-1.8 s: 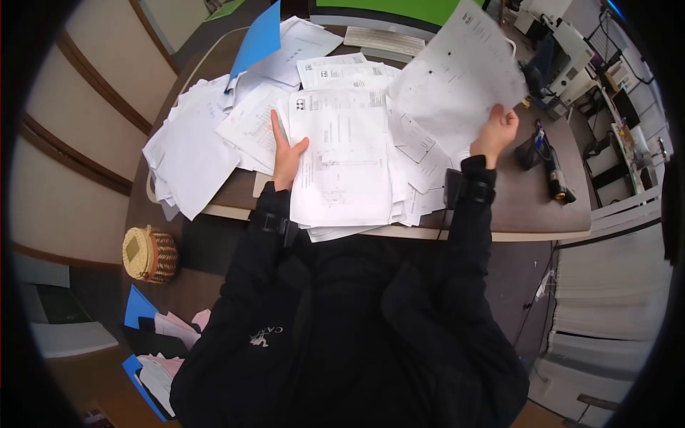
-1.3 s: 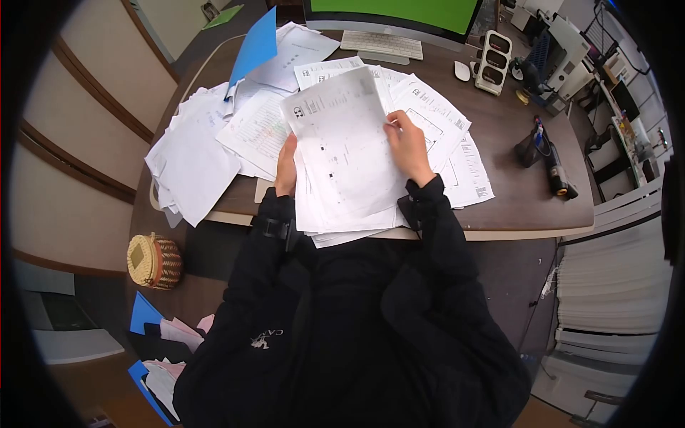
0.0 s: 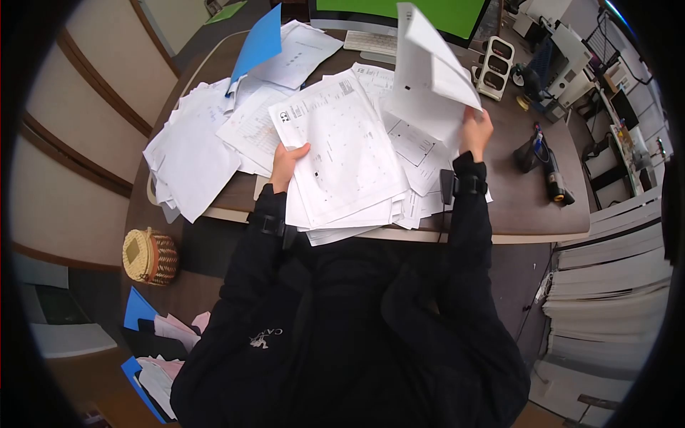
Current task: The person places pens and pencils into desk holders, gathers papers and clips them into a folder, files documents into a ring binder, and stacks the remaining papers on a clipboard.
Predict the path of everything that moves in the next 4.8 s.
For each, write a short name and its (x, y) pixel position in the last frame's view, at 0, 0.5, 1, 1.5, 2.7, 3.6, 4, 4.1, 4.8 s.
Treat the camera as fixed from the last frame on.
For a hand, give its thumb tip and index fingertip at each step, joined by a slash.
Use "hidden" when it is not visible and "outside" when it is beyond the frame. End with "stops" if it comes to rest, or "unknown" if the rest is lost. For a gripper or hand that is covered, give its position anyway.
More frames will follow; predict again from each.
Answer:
thick stack of printed papers: (342, 156) (342, 159) (342, 171) (350, 169) stops
few technical drawing sheets: (430, 77) (435, 99) (346, 157) (370, 152) (351, 157) hidden hidden hidden hidden
floor plan sheet: (415, 144) (415, 144) (415, 144) (415, 144) (448, 111) (356, 163) (352, 165) stops
left hand: (308, 145)/(308, 134) (310, 145)/(291, 120) (302, 145)/(302, 131) (314, 145)/(302, 121) (318, 150)/(306, 121) (307, 136)/(307, 120) (316, 151)/(305, 126) stops
right hand: (467, 104)/(469, 105) (453, 129)/(447, 133) (392, 160)/(400, 168) (418, 158)/(418, 162) (457, 141)/(462, 146) (388, 157)/(393, 152) (433, 142)/(444, 154) (436, 141)/(451, 153) (421, 127)/(444, 123)

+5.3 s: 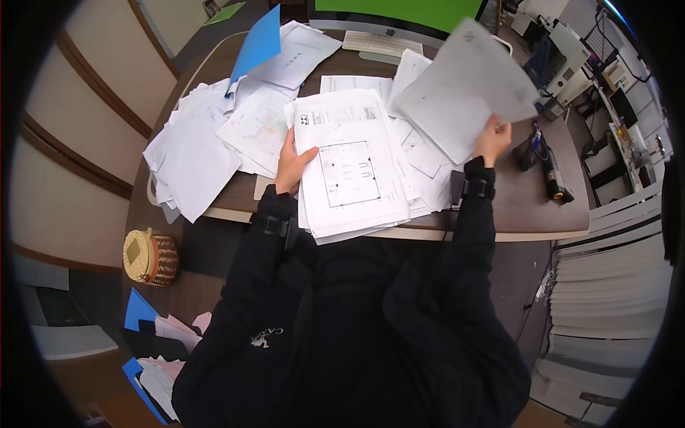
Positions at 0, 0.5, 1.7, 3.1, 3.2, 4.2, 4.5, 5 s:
faint technical drawing sheet: (469, 91) (534, 140) (491, 143) (359, 173) (361, 169) (352, 165) stops
printed diagram sheets: (409, 77) (478, 86) (439, 124) stops
left hand: (317, 151)/(305, 125) (318, 151)/(298, 113) (317, 151)/(315, 126) (309, 140)/(308, 125) (312, 141)/(310, 126) (304, 134)/(306, 123) (322, 150)/(310, 129) (317, 142)/(304, 126)
right hand: (492, 116)/(494, 119) (520, 126)/(516, 118) (521, 144)/(523, 143) (391, 169)/(405, 164) (391, 164)/(402, 159) (383, 163)/(391, 147) (451, 136)/(460, 149) (452, 144)/(467, 151)

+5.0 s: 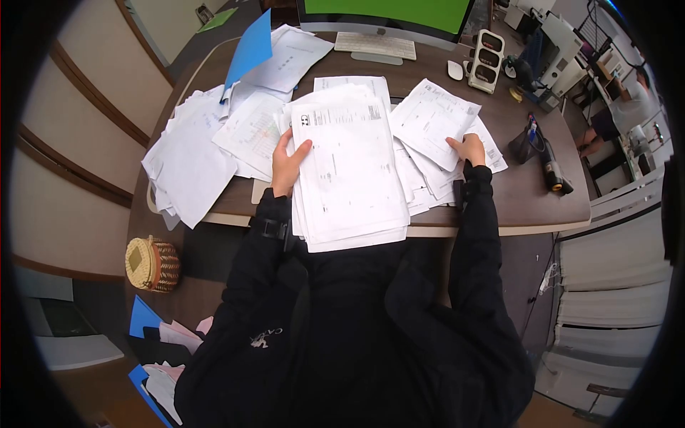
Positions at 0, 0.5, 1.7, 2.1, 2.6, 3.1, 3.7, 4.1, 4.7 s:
printed diagram sheets: (435, 122) (501, 147) (451, 137) (464, 134) (453, 136) (462, 116) (353, 167) stops
floor plan sheet: hidden (428, 159) (428, 159) (428, 159) (428, 159) (428, 159) (428, 159) (436, 155) (481, 123)
left hand: (311, 144)/(298, 129) (308, 145)/(295, 123) (300, 139)/(301, 129) (300, 139)/(300, 128) (299, 139)/(301, 129) (301, 141)/(297, 129) (314, 150)/(303, 125) (314, 150)/(304, 127) (308, 146)/(313, 133)
right hand: (447, 140)/(463, 147) (517, 165)/(511, 162) (476, 155)/(483, 152) (488, 153)/(501, 146) (479, 155)/(483, 155) (487, 142)/(488, 141) (442, 151)/(455, 149) (461, 167)/(472, 173) (486, 153)/(485, 154)

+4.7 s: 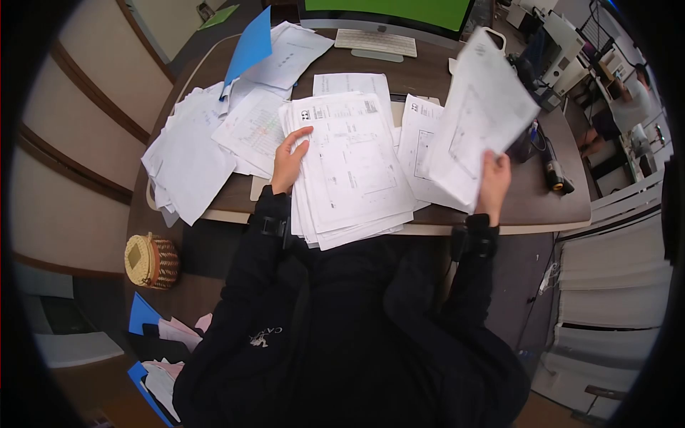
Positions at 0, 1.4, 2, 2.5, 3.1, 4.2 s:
floor plan sheet: (479, 120) (358, 180) hidden hidden hidden hidden
floor plan sheet: (421, 148) (454, 144) (363, 150) (348, 173) (350, 173) (353, 171)
floor plan sheet: hidden (446, 154) (446, 154) (446, 154) (436, 159) (470, 148)
left hand: (307, 143)/(312, 130) (311, 146)/(305, 128) (294, 134)/(308, 129) (312, 145)/(309, 138) (307, 146)/(307, 138) (313, 144)/(315, 132)
right hand: (486, 151)/(486, 152) (486, 164)/(490, 167) (417, 161)/(420, 158) (412, 163)/(414, 164) (473, 172)/(484, 177) (529, 116)/(517, 104)

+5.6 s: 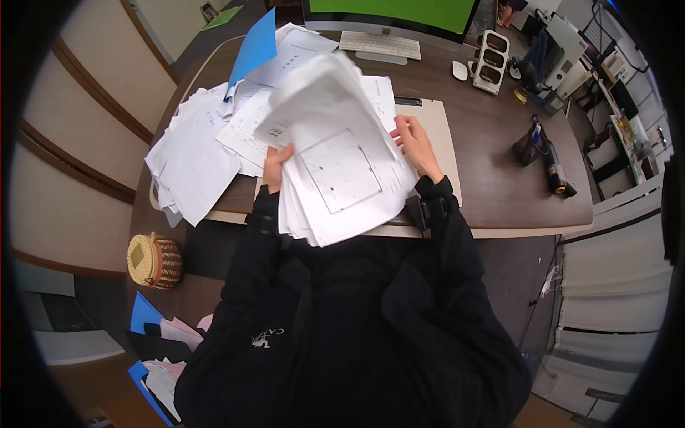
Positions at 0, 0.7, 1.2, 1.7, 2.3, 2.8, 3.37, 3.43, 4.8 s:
thick stack of printed papers: (340, 166) (304, 171) (333, 174) (359, 175) (360, 179) (361, 178) (400, 112) (405, 113) (395, 155)
floor plan sheet: (340, 166) hidden hidden (363, 178) (362, 183) (362, 189) (399, 135) (400, 134) hidden
faintly printed white sheet: (379, 96) (393, 127) (414, 150) (414, 135) (414, 152) hidden hidden hidden hidden
left hand: (294, 146)/(294, 130) (248, 227)/(260, 208) (285, 174)/(302, 158) (321, 152)/(289, 123) (321, 153)/(313, 136) (326, 156)/(322, 136) (346, 105)/(320, 69) (351, 107)/(329, 73) (323, 147)/(328, 132)
right hand: (392, 124)/(398, 124) (425, 145)/(426, 142) (431, 166)/(434, 154) (423, 175)/(422, 165) (417, 172)/(419, 169) (393, 174)/(401, 155) (449, 138)/(457, 129) (449, 135)/(454, 130) (438, 173)/(445, 155)

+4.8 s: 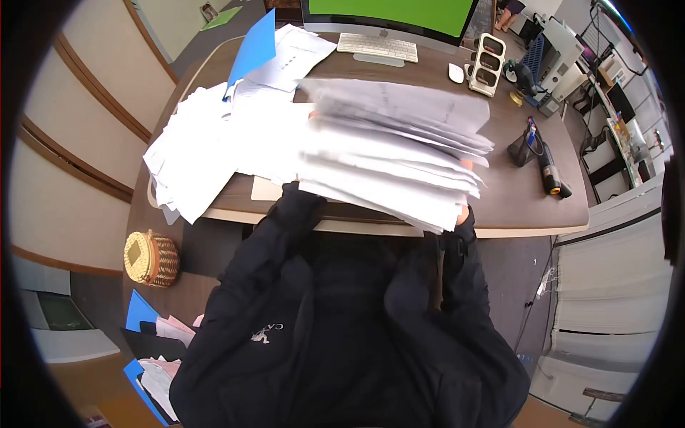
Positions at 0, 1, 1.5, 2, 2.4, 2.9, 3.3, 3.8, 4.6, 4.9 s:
thick stack of printed papers: (391, 155) (395, 148) (386, 128) (386, 128) (384, 121) (418, 122) (404, 161) (405, 171) (405, 161) (407, 122)
floor plan sheet: hidden hidden (385, 147) (397, 142) (405, 137) (415, 133) (406, 164) hidden hidden hidden
sheet with colored markings: (263, 136) (263, 136) (263, 136) (263, 136) (263, 136) (263, 136) (279, 134) (382, 115) (405, 167) (406, 127)
left hand: (320, 147)/(325, 132) (323, 152)/(325, 142) (317, 132)/(327, 134) (328, 157)/(320, 137) (316, 128)/(308, 103) (303, 119)/(301, 105) (310, 173)/(306, 145) (354, 169)/(384, 156) (387, 179)/(394, 156) (367, 130)/(345, 100)
right hand: (433, 172)/(440, 155) (432, 151)/(439, 142) (433, 131)/(431, 123) (423, 142)/(426, 136) (413, 134)/(424, 128) (443, 127)/(448, 121) (427, 152)/(431, 147) (429, 153)/(430, 148) (427, 162)/(431, 147) (436, 140)/(440, 127)

